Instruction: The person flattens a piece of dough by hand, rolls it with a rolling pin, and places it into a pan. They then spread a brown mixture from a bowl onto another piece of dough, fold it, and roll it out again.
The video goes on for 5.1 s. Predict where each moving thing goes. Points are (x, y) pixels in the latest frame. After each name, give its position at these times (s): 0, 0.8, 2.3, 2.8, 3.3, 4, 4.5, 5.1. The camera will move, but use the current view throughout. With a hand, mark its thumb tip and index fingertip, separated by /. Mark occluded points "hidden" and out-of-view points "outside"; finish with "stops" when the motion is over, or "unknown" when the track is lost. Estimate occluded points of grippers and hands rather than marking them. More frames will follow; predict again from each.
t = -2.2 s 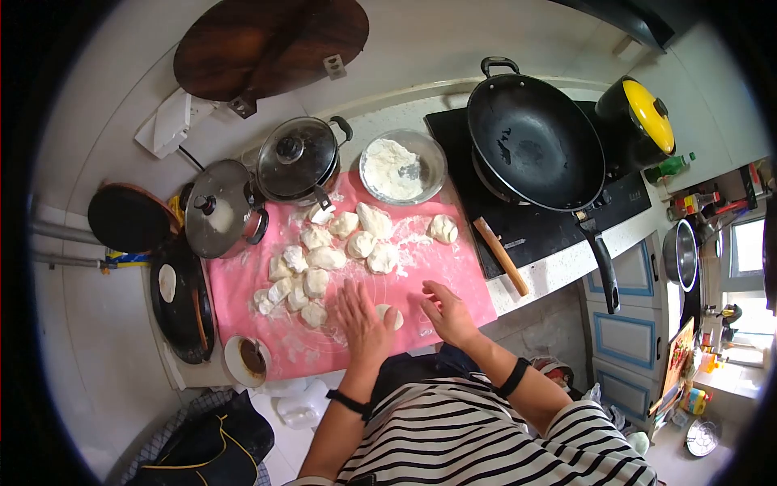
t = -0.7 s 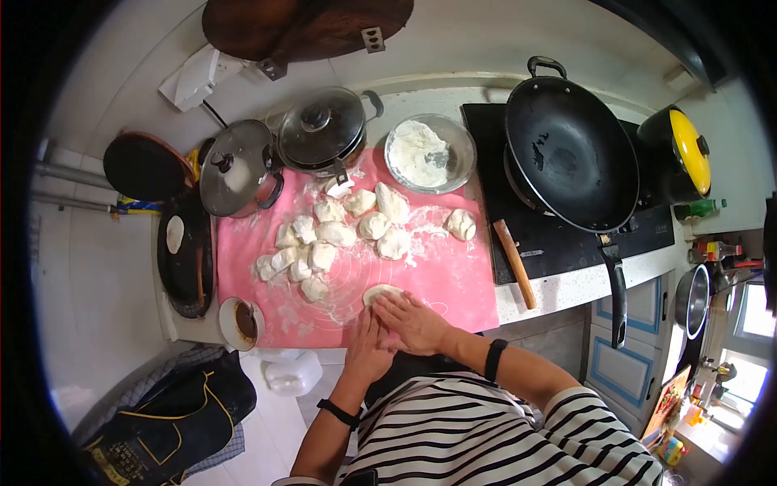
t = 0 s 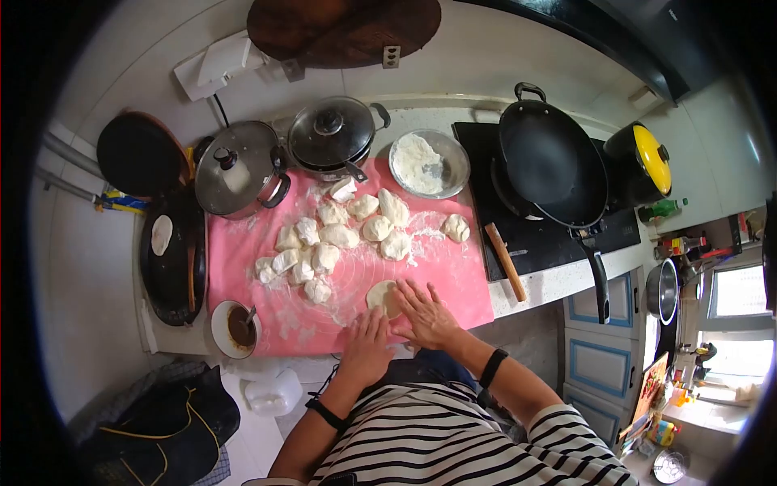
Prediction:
wooden rolling pin: (505, 261) (505, 261) (381, 291) (383, 285) (387, 304) (398, 305) (459, 262) (459, 262)
left hand: (396, 349)/(384, 315) (383, 344)/(383, 311) (384, 301)/(370, 268) (384, 300)/(369, 268) (392, 323)/(377, 289) (379, 332)/(372, 300) (221, 360)/(209, 353) (234, 350)/(230, 341)
right hand: (390, 332)/(395, 288) (399, 351)/(397, 314) (380, 292)/(390, 258) (381, 279)/(396, 244) (389, 308)/(401, 272) (422, 310)/(414, 294) (374, 296)/(376, 270) (240, 317)/(246, 311)

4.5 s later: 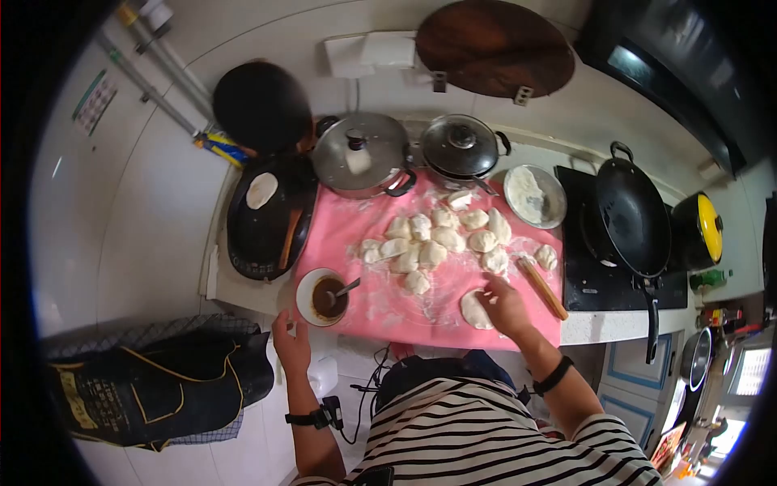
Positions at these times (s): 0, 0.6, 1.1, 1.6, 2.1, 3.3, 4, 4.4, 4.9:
metal spoon: (344, 290) (334, 294) (371, 294) (496, 313) (497, 316) (504, 307) (513, 312) (515, 326) (510, 317)
left hand: (300, 322)/(288, 312) (311, 318)/(309, 309) (312, 319)/(313, 312) (303, 312)/(302, 305) stops
right hand: (476, 296)/(482, 275) (341, 285)/(346, 282) (401, 276)/(399, 281) (512, 340)/(512, 331) (521, 329)/(521, 324) (534, 315)/(528, 316) (543, 318)/(536, 320) (545, 325)/(540, 327) (540, 318)/(535, 320)

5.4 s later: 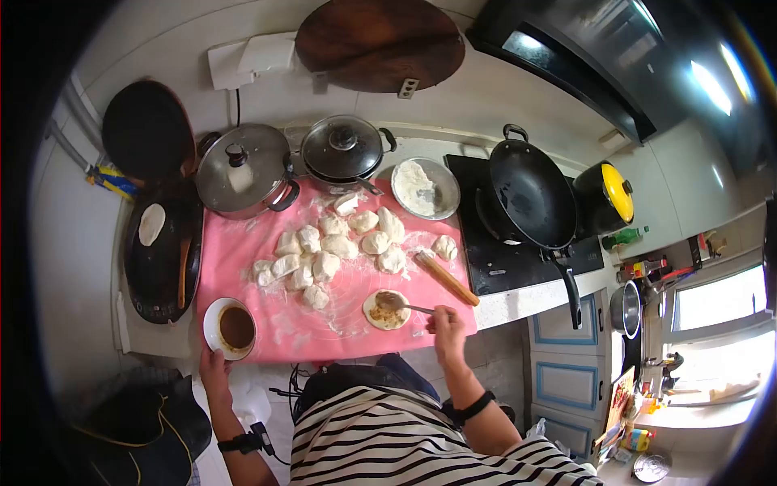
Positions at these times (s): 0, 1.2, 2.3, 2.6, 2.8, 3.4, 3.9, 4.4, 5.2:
metal spoon: (406, 305) (407, 314) (407, 303) (420, 305) (409, 321) (418, 321) (247, 324) (250, 334) (250, 334)
left hand: (219, 350)/(213, 337) (216, 350)/(213, 340) (219, 351)/(214, 339) (218, 350)/(212, 338) (218, 350)/(213, 338) (220, 349)/(218, 340) (224, 352)/(223, 345) (306, 384)/(308, 378) (371, 305)/(365, 303)
right hand: (439, 307)/(434, 310) (440, 313)/(434, 316) (437, 300)/(432, 303) (449, 306)/(445, 310) (441, 318)/(438, 321) (449, 315)/(445, 318) (258, 314)/(260, 312) (390, 313)/(392, 309) (415, 308)/(408, 306)

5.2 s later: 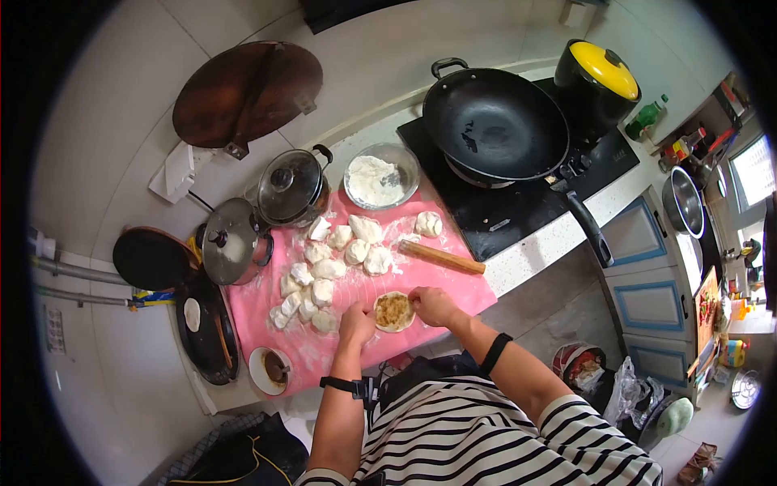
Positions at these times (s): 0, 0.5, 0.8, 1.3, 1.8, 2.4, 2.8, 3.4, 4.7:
piece of white dough: (393, 311) (403, 304) (399, 311) (394, 318) (397, 317) (398, 318) (399, 318) (393, 312) (375, 316)
left hand: (373, 311)/(369, 311) (413, 319)/(411, 311) (393, 318)/(386, 312) (389, 320)/(384, 314) (396, 324)/(390, 313) (390, 322)/(388, 311) (398, 329)/(391, 316) (391, 319)/(385, 308) (346, 299)/(362, 285)
right hand: (414, 300)/(411, 299) (420, 296)/(417, 293) (401, 301)/(401, 291) (407, 331)/(393, 324) (403, 318)/(403, 306) (405, 314)/(400, 308) (414, 326)/(406, 315) (403, 308)/(401, 299) (370, 292)/(368, 298)

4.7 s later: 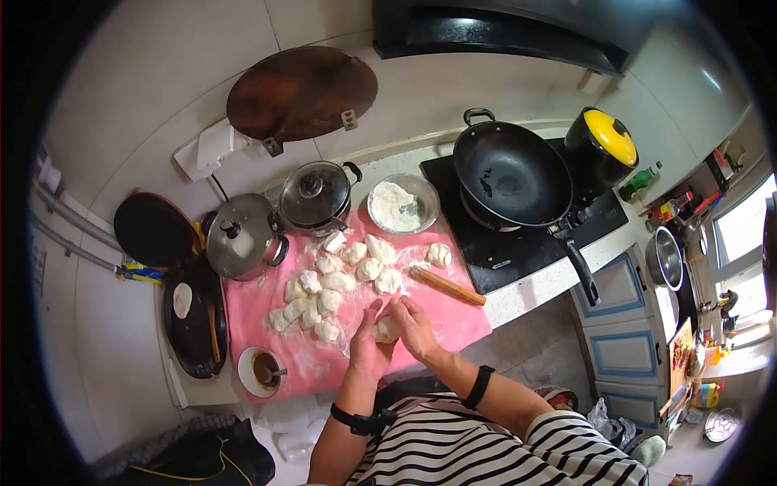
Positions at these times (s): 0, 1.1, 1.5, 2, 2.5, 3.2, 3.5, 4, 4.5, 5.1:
piece of white dough: (386, 329) hidden hidden (367, 327) (379, 335) (382, 338) (381, 343) (389, 340) (378, 343) hidden
left hand: (363, 309)/(378, 299) (375, 315)/(380, 312) (380, 331)/(367, 311) (356, 340)/(346, 320) (372, 350)/(357, 333) (376, 338)/(373, 330) (385, 348)/(377, 341) (385, 342)/(375, 337) (376, 356)/(372, 339) (359, 366)/(356, 359)
right hand: (389, 305)/(383, 311) (382, 321)/(385, 299) (422, 328)/(426, 313) (398, 329)/(402, 308) (389, 344)/(386, 328) (397, 340)/(386, 333) (404, 350)/(390, 343) (394, 336)/(393, 329) (387, 354)/(375, 345) (354, 360)/(338, 343)

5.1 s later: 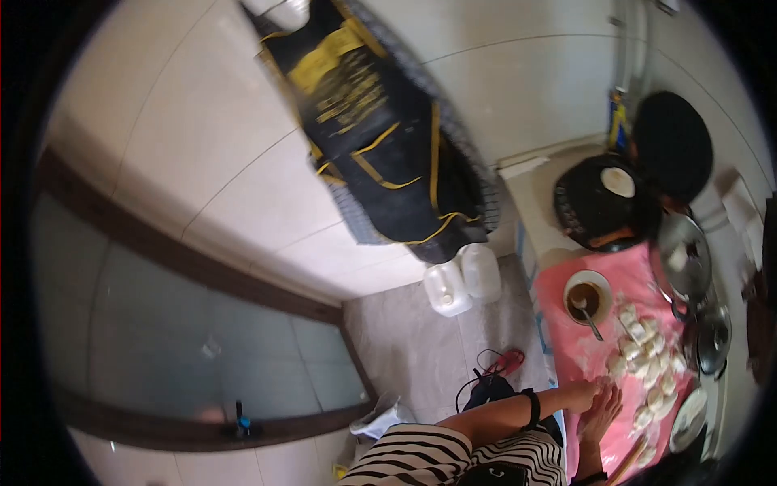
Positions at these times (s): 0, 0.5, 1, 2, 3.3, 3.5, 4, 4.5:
left hand: (588, 404)/(591, 399) (572, 417)/(576, 405) (566, 414)/(565, 413) (592, 417)/(591, 416) (664, 410)/(661, 418) (667, 418)/(664, 426) (674, 416)/(676, 416) (681, 410)/(683, 417)
right hand: (591, 398)/(609, 383) (596, 397)/(614, 381) (585, 428)/(594, 411) (626, 405)/(617, 400) (642, 430)/(668, 421) (658, 438)/(678, 426) (646, 440)/(675, 427) (656, 446)/(691, 428)

